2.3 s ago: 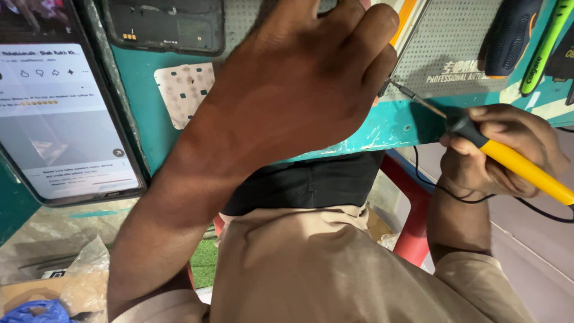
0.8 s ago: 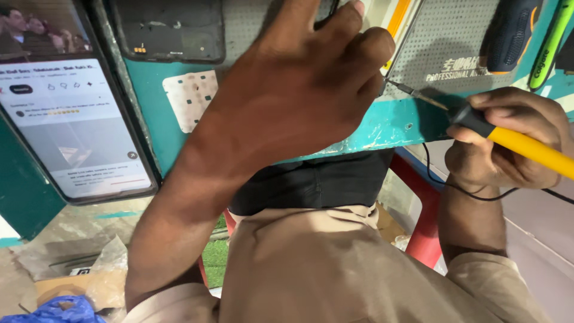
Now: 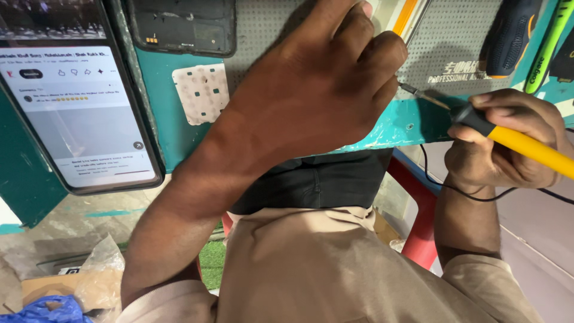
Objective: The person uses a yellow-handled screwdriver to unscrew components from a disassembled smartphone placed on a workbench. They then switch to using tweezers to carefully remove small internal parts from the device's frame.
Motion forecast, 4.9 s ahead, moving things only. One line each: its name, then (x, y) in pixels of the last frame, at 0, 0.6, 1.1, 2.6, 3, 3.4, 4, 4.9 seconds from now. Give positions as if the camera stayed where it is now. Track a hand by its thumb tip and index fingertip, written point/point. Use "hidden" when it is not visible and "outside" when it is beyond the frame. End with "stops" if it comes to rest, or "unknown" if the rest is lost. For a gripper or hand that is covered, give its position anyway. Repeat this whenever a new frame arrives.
yellow-handled soldering iron: (511, 139) (505, 148) (495, 159) (521, 213) (516, 217) (512, 219) (496, 211) (509, 245)
left hand: (359, 76)/(348, 68) (365, 73)/(345, 76) (359, 73)/(343, 81) unknown
right hand: (452, 126)/(497, 115) (462, 124)/(491, 116) (449, 132)/(485, 130) (488, 189)/(448, 183) (478, 197)/(451, 197) (477, 200)/(460, 203) (474, 203)/(473, 212) (491, 232)/(489, 221)

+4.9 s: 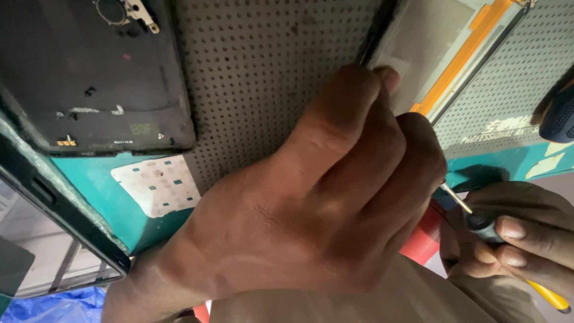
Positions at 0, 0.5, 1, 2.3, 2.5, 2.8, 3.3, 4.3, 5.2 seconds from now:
yellow-handled soldering iron: (511, 257) (511, 255) (510, 252) (538, 256) (544, 247) (542, 241) (558, 235) (563, 236) outside
right hand: (494, 241)/(494, 230) (502, 243)/(485, 228) (497, 239)/(484, 234) (510, 224)/(518, 217) (521, 222)/(534, 218) (515, 214)/(533, 208) (522, 209)/(553, 201) (515, 203)/(545, 199) (512, 210)/(542, 205)

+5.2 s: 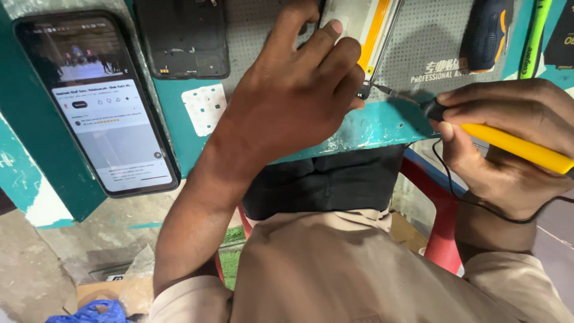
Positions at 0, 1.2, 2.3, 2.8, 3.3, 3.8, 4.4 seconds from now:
yellow-handled soldering iron: (484, 134) (521, 131) (503, 129) (505, 131) (504, 129) (505, 120) (504, 119)
left hand: (342, 97)/(329, 72) (379, 102)/(362, 61) (379, 99)/(363, 57) (380, 101)/(365, 58) (381, 100)/(364, 61) (386, 100)/(368, 60) (386, 101)/(364, 61)
right hand: (438, 120)/(458, 114) (469, 127)/(486, 103) (460, 122)/(474, 102) (460, 124)/(474, 106) (462, 125)/(474, 107) (459, 123)/(465, 103) (458, 122)/(461, 101)

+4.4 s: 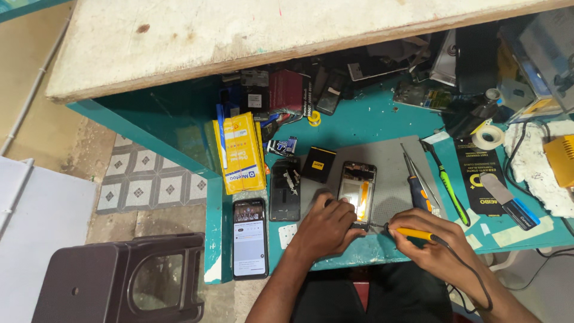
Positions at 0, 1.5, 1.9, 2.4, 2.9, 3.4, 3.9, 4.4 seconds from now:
yellow-handled soldering iron: (412, 233) (410, 233) (410, 234) (398, 237) (392, 227) (407, 221) (412, 218) (403, 219)
left hand: (365, 235)/(351, 218) (363, 234)/(349, 217) (363, 235)/(350, 218) (353, 242)/(343, 223) (258, 250)/(242, 234) (267, 268)/(218, 238) (262, 272)/(207, 239) (269, 268)/(216, 228)
right hand: (392, 236)/(391, 228) (391, 235)/(389, 226) (391, 235)/(390, 226) (379, 236)/(379, 230) (373, 226)/(376, 225) (393, 225)/(395, 226) (400, 225)/(406, 230) (386, 223)/(392, 226)

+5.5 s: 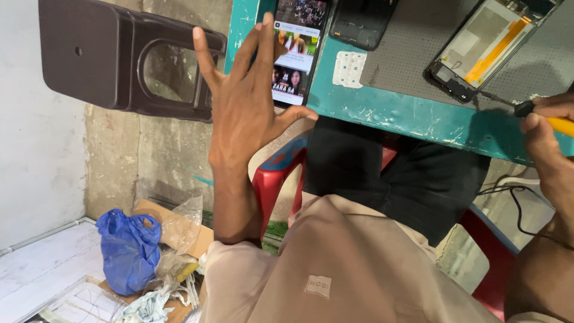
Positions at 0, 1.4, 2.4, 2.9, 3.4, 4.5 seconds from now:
left hand: (323, 122)/(259, 21) (328, 122)/(266, 25) (324, 124)/(260, 33) (333, 119)/(278, 23) (315, 137)/(250, 50) (316, 129)/(278, 79)
right hand: (526, 117)/(526, 121) (535, 119)/(530, 128) (531, 114)/(529, 123) (534, 123)/(530, 132) (542, 126)/(533, 134) (540, 123)/(527, 128)

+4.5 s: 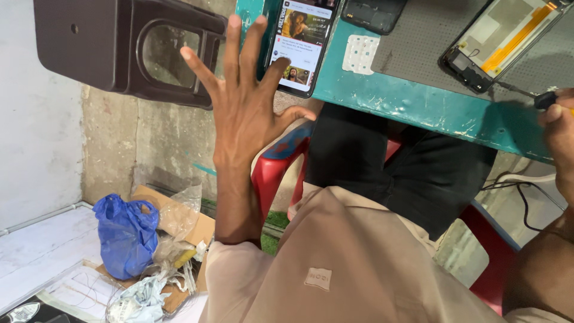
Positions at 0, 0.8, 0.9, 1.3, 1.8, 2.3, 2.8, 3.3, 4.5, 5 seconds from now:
yellow-handled soldering iron: (569, 110) (555, 102) (554, 102) (555, 102) (554, 102) (554, 104) (555, 103) outside outside outside
left hand: (321, 112)/(284, 60) (321, 113)/(286, 60) (320, 112)/(283, 59) (339, 90)/(295, 24) (318, 113)/(283, 65) (337, 88)/(293, 23) (317, 112)/(282, 66) (333, 103)/(295, 44) (351, 97)/(326, 48) (327, 97)/(297, 44)
right hand: (551, 116)/(536, 122) (552, 117)/(539, 128) (552, 117)/(539, 128) (552, 118)/(541, 130) (553, 117)/(541, 130) (552, 117)/(540, 131) (551, 122)/(540, 136) (554, 124)/(543, 128) (561, 122)/(568, 117) (558, 127)/(552, 135)

